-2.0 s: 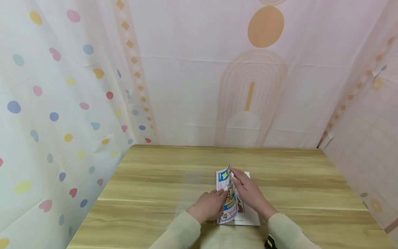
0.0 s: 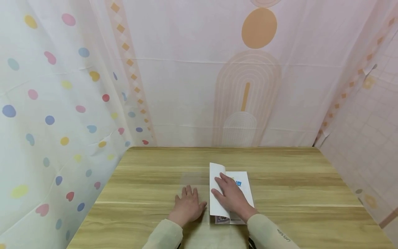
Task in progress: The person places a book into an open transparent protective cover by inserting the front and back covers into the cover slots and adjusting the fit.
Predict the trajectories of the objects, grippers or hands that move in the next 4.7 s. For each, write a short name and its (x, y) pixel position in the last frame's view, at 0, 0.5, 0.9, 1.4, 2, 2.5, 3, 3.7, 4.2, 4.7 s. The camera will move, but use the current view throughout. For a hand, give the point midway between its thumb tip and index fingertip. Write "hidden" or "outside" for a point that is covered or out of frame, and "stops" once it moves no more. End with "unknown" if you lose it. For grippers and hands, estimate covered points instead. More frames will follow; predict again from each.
transparent plastic book cover: (207, 196) (207, 196) (207, 196) (207, 196) (207, 196) (200, 189) (199, 187) (197, 184) stops
left hand: (191, 194) (190, 193) (189, 196) (189, 196) (189, 197) (187, 191) (187, 190) (191, 198) (191, 204) (191, 204)

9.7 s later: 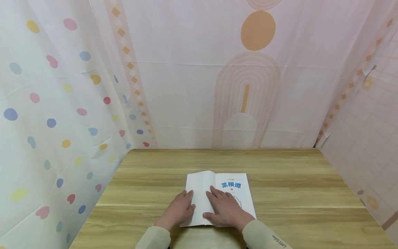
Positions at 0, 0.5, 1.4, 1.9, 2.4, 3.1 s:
left hand: (185, 197) (187, 199) (187, 201) (189, 200) (189, 198) (199, 200)

